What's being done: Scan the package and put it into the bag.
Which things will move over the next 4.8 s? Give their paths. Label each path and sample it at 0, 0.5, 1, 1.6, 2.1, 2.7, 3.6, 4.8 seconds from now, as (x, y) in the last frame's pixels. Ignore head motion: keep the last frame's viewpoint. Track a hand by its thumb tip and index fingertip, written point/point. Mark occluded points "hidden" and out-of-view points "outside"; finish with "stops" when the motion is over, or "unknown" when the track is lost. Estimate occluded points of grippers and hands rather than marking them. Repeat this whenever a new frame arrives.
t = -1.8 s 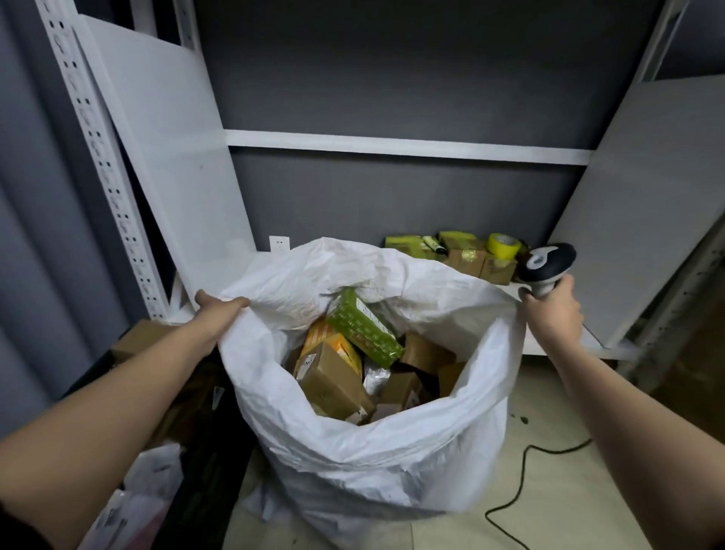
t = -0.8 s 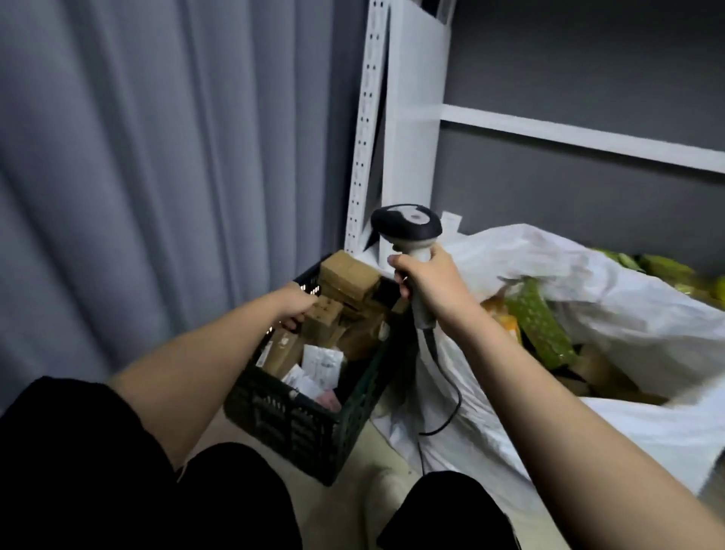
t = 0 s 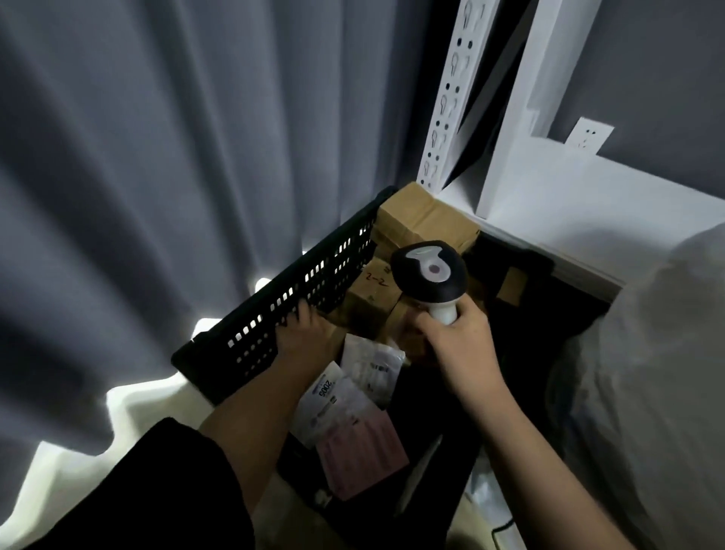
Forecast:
handheld barcode scanner: (433, 286) (463, 298) (642, 408) (707, 411) (640, 418) (574, 540) (587, 536) (542, 530)
brown cardboard box with white shipping label: (326, 344) (313, 344) (284, 384) (527, 454) (323, 476) (291, 323) (279, 313) (301, 318)
left hand: (331, 333)/(309, 301) (332, 332)/(284, 285) (300, 468)/(276, 346) outside/(417, 420) (184, 474)/(231, 391) (288, 394)/(263, 361) (279, 378)/(261, 353) (289, 391)/(278, 359)
right hand: (410, 313)/(419, 302) (433, 321)/(443, 319) (550, 400)/(575, 326) (668, 435)/(572, 345) (560, 432)/(563, 379) outside outside outside

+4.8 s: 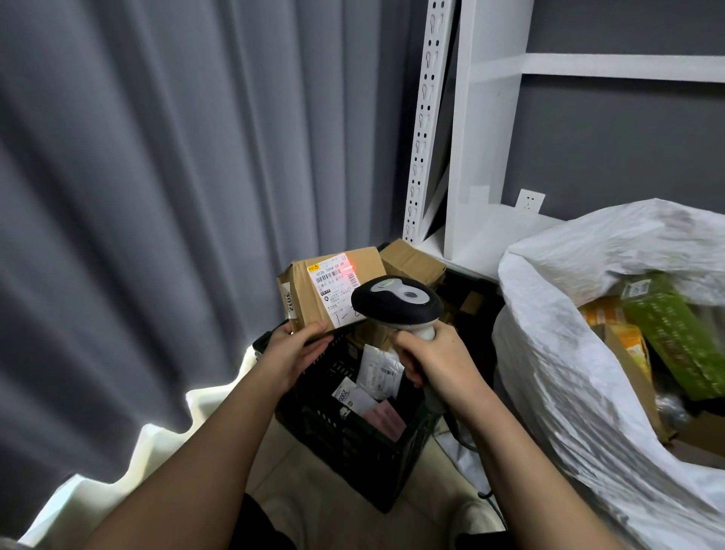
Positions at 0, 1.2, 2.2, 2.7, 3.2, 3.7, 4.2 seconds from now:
handheld barcode scanner: (402, 315) outside (416, 296) (401, 319) (412, 317) (424, 307) (434, 295)
brown cardboard box with white shipping label: (332, 290) outside (662, 382) stops
pink and black box: (384, 420) (384, 420) (384, 420) (384, 420) (381, 433) (383, 371) (347, 289)
left hand: (327, 324)/(320, 319) outside/(615, 238) (363, 332)/(357, 343) (375, 413)/(363, 398) (384, 432)/(371, 430) (391, 371)/(381, 378) (344, 324)/(318, 289)
right hand: (392, 337)/(407, 347) outside (402, 295)/(413, 299) (389, 320)/(396, 325) (402, 319)/(408, 322) (409, 318)/(415, 317) (408, 290)/(415, 285)

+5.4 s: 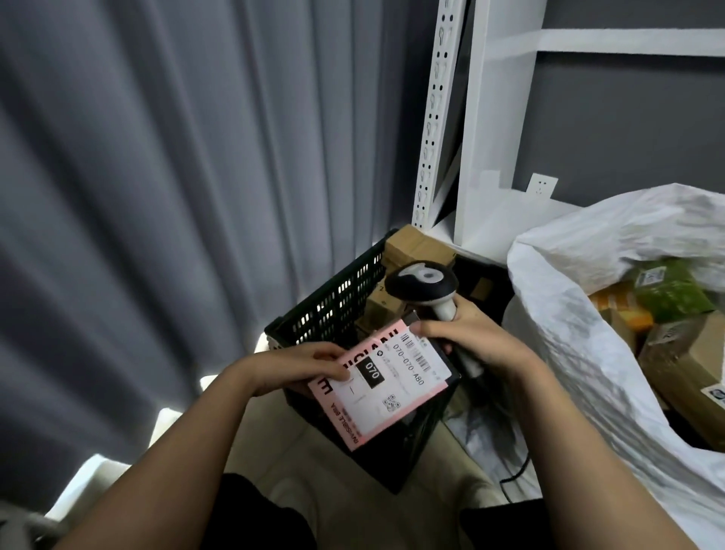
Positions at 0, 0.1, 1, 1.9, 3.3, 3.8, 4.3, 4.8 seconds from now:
handheld barcode scanner: (427, 297) (440, 283) (430, 292) (429, 297) outside outside (537, 267) (417, 299)
pink and black box: (381, 383) (372, 362) (343, 278) (346, 279) outside (658, 408) (685, 414) (685, 414)
left hand: (351, 376)/(355, 361) (345, 362)/(341, 352) (346, 309)/(337, 303) (353, 313)/(334, 303) outside outside/(723, 360) (419, 264)/(418, 274) (377, 344)/(369, 322)
right hand: (408, 327)/(412, 305) (421, 302)/(427, 293) (410, 310)/(423, 318) (411, 317)/(425, 326) outside outside (512, 271)/(520, 278) (404, 301)/(412, 304)

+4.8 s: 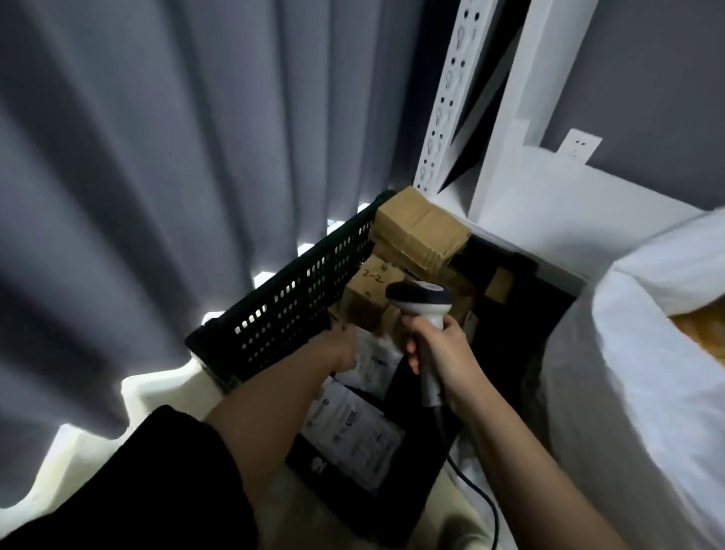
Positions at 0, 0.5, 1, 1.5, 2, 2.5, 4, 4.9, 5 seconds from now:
handheld barcode scanner: (420, 313) (431, 307) (483, 316) (555, 325) (488, 339) (436, 464) (448, 545) outside outside
white padded mailer: (370, 362) (369, 368) (346, 315) (364, 317) (364, 439) (243, 298) (230, 292) stops
left hand: (356, 355)/(347, 320) (358, 343)/(356, 339) (303, 338)/(302, 326) (308, 370)/(309, 338) (316, 410)/(336, 433) (188, 331)/(208, 317) (183, 326)/(198, 326) (178, 326)/(193, 327) (181, 328)/(192, 331)
right hand: (402, 318)/(411, 317) (414, 313)/(419, 314) (428, 347)/(452, 317) (478, 367)/(520, 307) (454, 395)/(468, 335) (398, 497)/(447, 539) outside outside outside

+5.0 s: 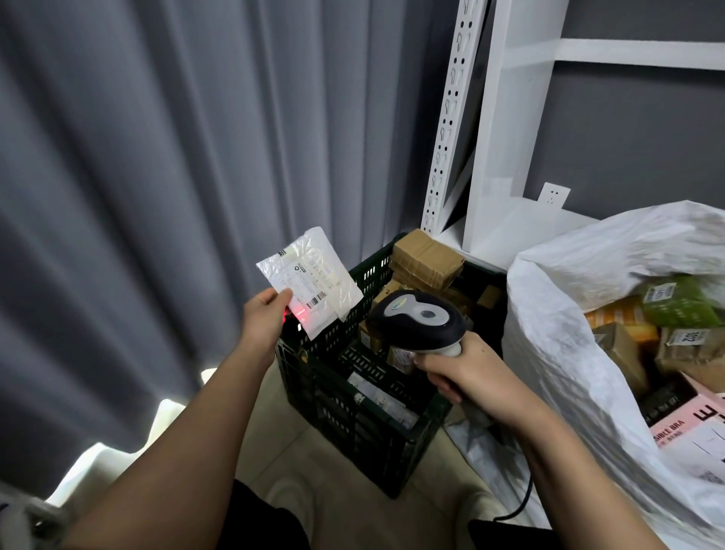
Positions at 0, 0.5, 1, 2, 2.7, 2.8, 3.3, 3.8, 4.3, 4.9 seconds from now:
handheld barcode scanner: (421, 333) (414, 330) (534, 296) outside (417, 311) (417, 308) (425, 308) (430, 299) (445, 284) (442, 311)
white padded mailer: (310, 281) (320, 283) (366, 249) (637, 354) stops
white pouch labelled 3005: (382, 399) (382, 399) (382, 399) (382, 399) (382, 399) (382, 399) (383, 413) (387, 385) (385, 306) (360, 272)
left hand: (290, 293)/(297, 292) (298, 293)/(307, 291) (341, 255)/(352, 258) (633, 247)/(615, 246) (364, 368)/(365, 347) (364, 377)/(369, 362) (393, 412)/(378, 380) (381, 373)/(380, 369) (353, 321)/(355, 317) (337, 306)/(341, 299)
right hand: (414, 356)/(444, 374) (412, 355)/(430, 360) (504, 310)/(518, 304) outside (405, 317)/(419, 313) (405, 314)/(416, 310) (414, 312)/(423, 311) (417, 305)/(429, 303) (426, 294)/(436, 296) (419, 325)/(433, 345)

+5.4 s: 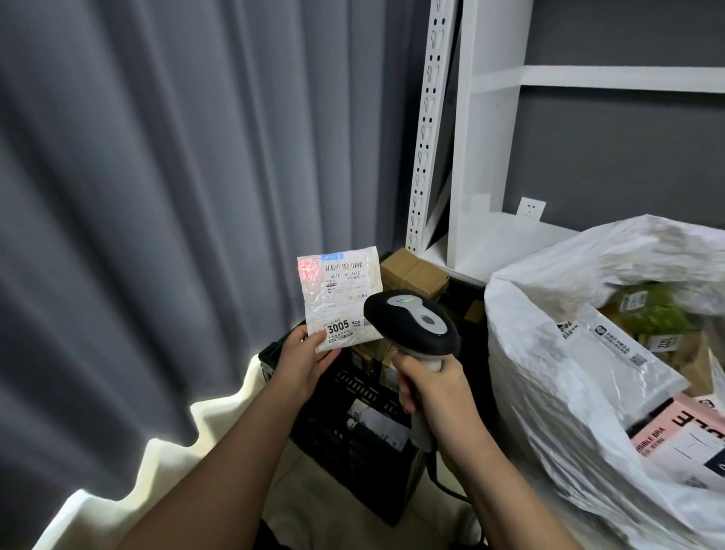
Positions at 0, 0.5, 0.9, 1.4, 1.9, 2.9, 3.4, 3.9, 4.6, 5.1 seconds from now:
handheld barcode scanner: (415, 337) (414, 337) (403, 332) (404, 331) (635, 325) outside (428, 321) (390, 333) (404, 329) (409, 318)
white pouch labelled 3005: (341, 297) (344, 299) (346, 300) (349, 302) (535, 222) outside hidden hidden hidden hidden
flat white pouch with printed label: (378, 424) (378, 424) (378, 424) (378, 424) (378, 424) (378, 424) (378, 424) (378, 424) (379, 435) (362, 362)
left hand: (326, 332)/(327, 325) (327, 333)/(328, 325) (331, 334)/(332, 327) (331, 336)/(334, 329) (452, 257)/(459, 255) (634, 282)/(652, 281) (366, 350)/(361, 353) (364, 390)/(361, 385) (370, 417)/(374, 399) (345, 365)/(345, 359)
right hand: (392, 355)/(405, 375) (393, 357)/(407, 371) (384, 349)/(392, 356) (383, 347)/(393, 350) (593, 329)/(607, 330) outside (410, 328)/(420, 324) (377, 334)/(384, 338) (392, 328)/(397, 335) (397, 326)/(408, 324)

